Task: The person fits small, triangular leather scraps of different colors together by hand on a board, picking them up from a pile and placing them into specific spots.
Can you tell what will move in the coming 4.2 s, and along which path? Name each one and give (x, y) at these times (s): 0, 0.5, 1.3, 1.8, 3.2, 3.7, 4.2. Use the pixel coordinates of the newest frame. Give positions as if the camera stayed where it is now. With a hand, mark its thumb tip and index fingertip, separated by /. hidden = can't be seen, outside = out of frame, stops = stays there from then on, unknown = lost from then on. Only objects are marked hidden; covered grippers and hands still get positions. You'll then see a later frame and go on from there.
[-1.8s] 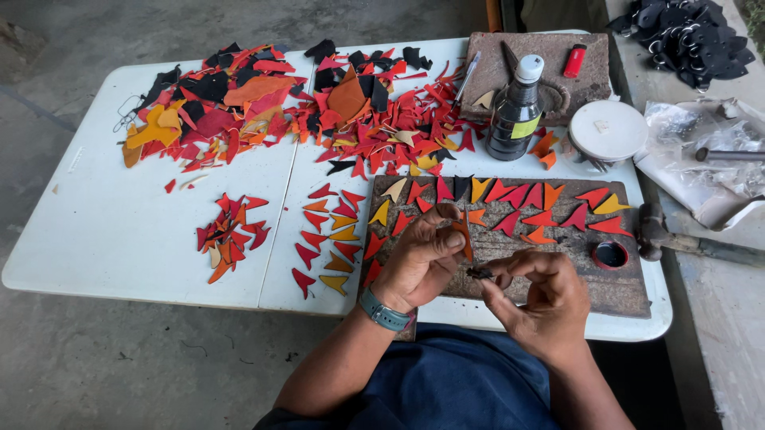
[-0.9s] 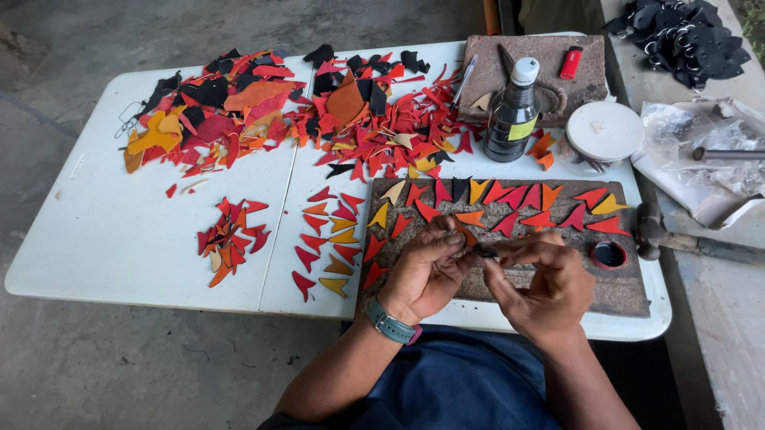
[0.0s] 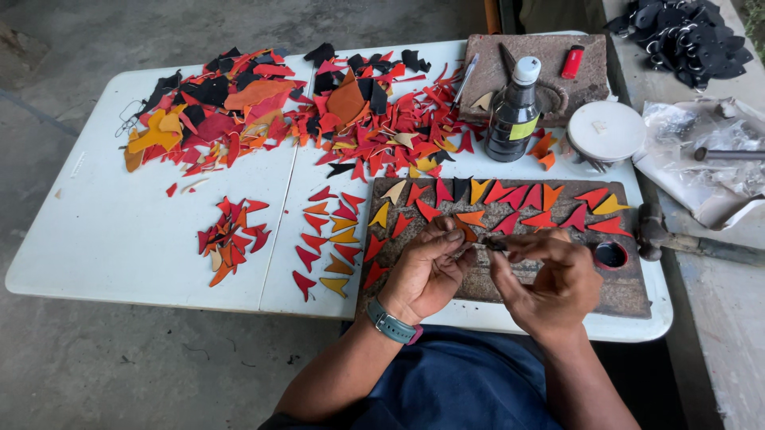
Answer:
small black dye dauber: (495, 244) (522, 234) (497, 229) (500, 227) (516, 234) (515, 232) (533, 229)
orange-brown leather arrowhead: (467, 232) (448, 233) (335, 249) (276, 271) (281, 286) stops
left hand: (454, 235)/(447, 228) (456, 239)/(434, 226) (341, 246)/(322, 224) (279, 280)/(259, 255) (384, 165)/(380, 150) (381, 157)/(381, 152) (422, 182)/(427, 171)
right hand: (493, 253)/(537, 247) (522, 241)/(561, 232) (499, 237)/(528, 231) (501, 237)/(529, 230) (515, 238)/(535, 230) (515, 237)/(535, 228) (534, 234)/(556, 225)

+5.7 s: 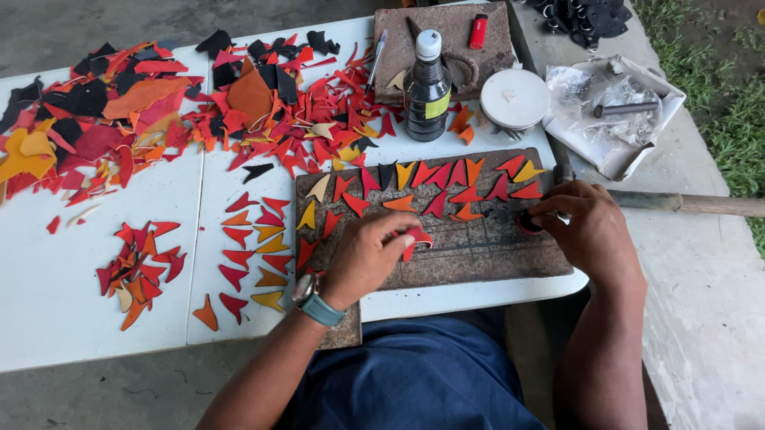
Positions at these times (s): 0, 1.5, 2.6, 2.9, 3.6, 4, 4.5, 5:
small black dye dauber: (530, 220) (485, 206) (439, 217) (435, 230) (437, 218) (424, 248) (427, 262) (443, 230)
crimson leather arrowhead: (415, 234) (425, 224) (428, 234) (418, 220) (423, 237) (405, 210) (397, 206) (418, 239)
small bunch of red leather pieces: (412, 245) (393, 262) stops
left hand: (412, 239)/(414, 229) (413, 223)/(414, 206) (414, 228)/(404, 199) (403, 216)/(391, 191) (409, 233)/(399, 203) (394, 211)/(378, 189) (395, 213)/(376, 182) (411, 243)/(389, 198)
right hand: (541, 219)/(536, 208) (488, 220)/(495, 209) (444, 228)/(482, 198) (440, 242)/(477, 213) (442, 229)/(480, 202) (428, 259)/(454, 233) (431, 270)/(428, 223) (452, 241)/(475, 201)

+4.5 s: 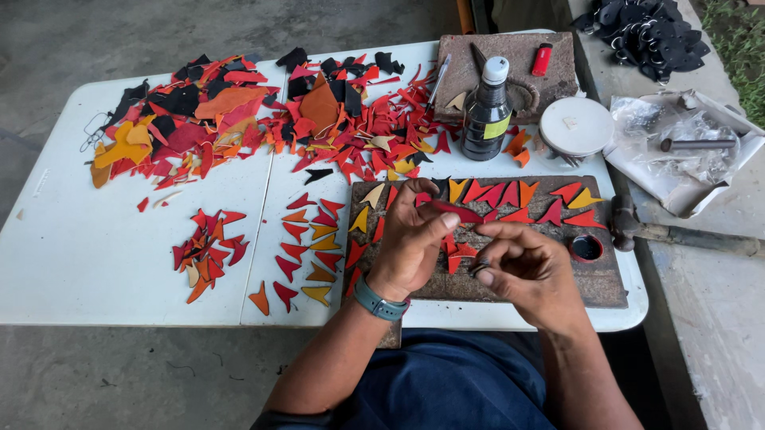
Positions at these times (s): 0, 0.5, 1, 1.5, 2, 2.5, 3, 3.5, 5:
small black dye dauber: (478, 269) (499, 239) (506, 227) (492, 219) (480, 253) (474, 240) (464, 293) (500, 251) (483, 253)
crimson leather arrowhead: (454, 211) (472, 245) (465, 239) (472, 234) (460, 219) (459, 223) (454, 219) (467, 241) (462, 249)
left hand: (452, 217)/(436, 188) (464, 248)/(446, 204) (461, 240)/(445, 207) (460, 236)/(450, 212) (450, 224)/(437, 204) (449, 226)/(438, 203) (444, 222)/(431, 201) (449, 236)/(439, 217) (449, 243)/(445, 212)
right hand: (482, 277)/(482, 231) (507, 250)/(533, 212) (508, 239)/(542, 203) (496, 232)/(537, 212) (483, 261)/(513, 244) (479, 251)/(505, 232) (466, 303)/(461, 250) (505, 257)/(528, 217) (486, 263)/(526, 226)

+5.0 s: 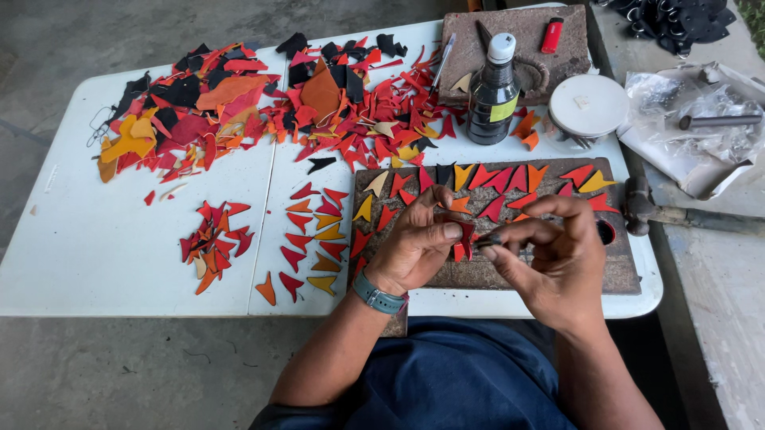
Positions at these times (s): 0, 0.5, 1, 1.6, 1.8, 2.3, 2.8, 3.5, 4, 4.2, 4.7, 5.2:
small black dye dauber: (488, 241) (482, 243) (475, 262) (479, 241) (484, 239) (478, 243) (529, 235) (512, 218) (530, 213) (533, 211) (514, 218) (538, 215)
crimson leather arrowhead: (466, 236) (462, 233) (454, 227) (458, 231) (458, 232) (458, 229) (450, 229) (271, 198) (272, 197) (279, 196) (275, 197) (270, 198)
left hand: (453, 231)/(449, 199) (452, 234)/(442, 198) (443, 222)/(430, 192) (447, 234)/(433, 199) (448, 232)/(434, 198) (445, 228)/(430, 197) (453, 235)/(435, 210) (276, 195)/(252, 187) (277, 192)/(255, 181) (280, 190)/(258, 178) (299, 184)/(287, 177) (473, 249)/(481, 243)
right hand: (491, 251)/(534, 213) (485, 257)/(523, 212) (480, 275)/(518, 242) (482, 253)/(525, 219) (487, 249)/(538, 212) (482, 256)/(522, 217) (534, 246)/(584, 225) (520, 227)/(551, 215) (535, 228)/(549, 224) (540, 231)/(554, 222) (513, 219)/(548, 209) (541, 226)/(573, 217)

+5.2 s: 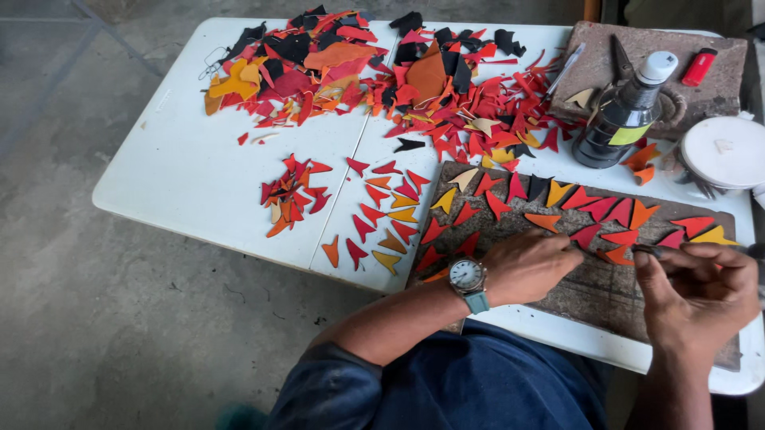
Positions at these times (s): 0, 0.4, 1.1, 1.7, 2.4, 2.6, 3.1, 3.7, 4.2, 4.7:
small black dye dauber: (644, 250) (666, 250) (614, 243) (597, 241) (588, 243) (595, 253) (558, 288) (561, 299) (581, 309) (560, 299)
red leather arrowhead with pale edge: (568, 246) (578, 235) (569, 238) (566, 240) (557, 234) (554, 235) (563, 222) (555, 233) (553, 232) (560, 238)
left hand: (558, 268)/(569, 264) (568, 239)/(576, 227) (564, 235)/(568, 220) (569, 243)/(559, 218) (556, 230)/(545, 210) (553, 226)/(539, 206) (553, 213)/(539, 185) (549, 227)/(535, 187) (552, 232)/(543, 196) (553, 235)/(532, 193)
right hand: (646, 262)/(690, 262) (663, 267)/(700, 264) (615, 256)/(659, 240) (600, 254)/(656, 238) (590, 259)/(639, 233) (597, 266)/(649, 238) (560, 299)/(570, 254) (566, 309)/(564, 257) (595, 317)/(569, 260) (555, 311)/(564, 291)

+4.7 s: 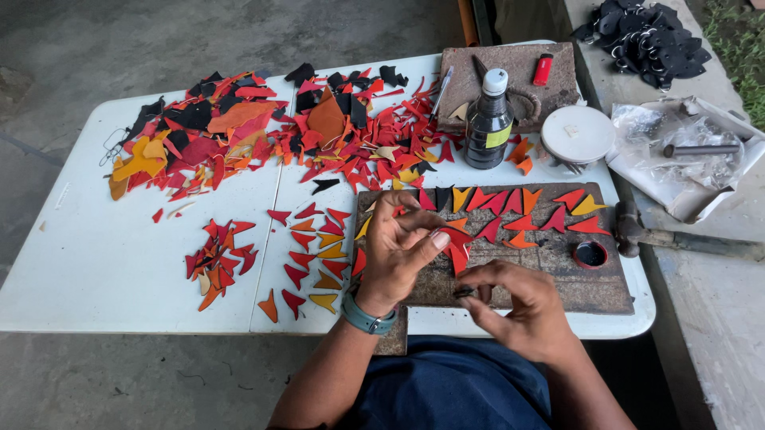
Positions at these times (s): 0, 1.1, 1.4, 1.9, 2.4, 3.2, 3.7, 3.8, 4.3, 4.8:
small black dye dauber: (464, 291) (502, 282) (484, 265) (488, 263) (482, 255) (476, 265) stops
red leather arrowhead with pale edge: (455, 238) (450, 260) (458, 264) (467, 269) (466, 275) (462, 274) (461, 273) (459, 274) (456, 273) (451, 262)
left hand: (442, 238)/(418, 206) (450, 269)/(450, 233) (457, 271)/(461, 247) (453, 269)/(440, 229) (453, 272)/(439, 234) (449, 272)/(432, 237) (446, 273)/(427, 238) (446, 273)/(429, 241) (445, 272)/(425, 244) (439, 262)/(419, 236)
right hand: (464, 304)/(464, 284) (507, 293)/(522, 263) (498, 279)/(522, 242) (498, 273)/(540, 247) (491, 267)/(531, 236) (486, 274)/(523, 250) (486, 280)/(515, 242) (486, 281)/(515, 241) (485, 285)/(512, 239) (489, 280)/(519, 248)

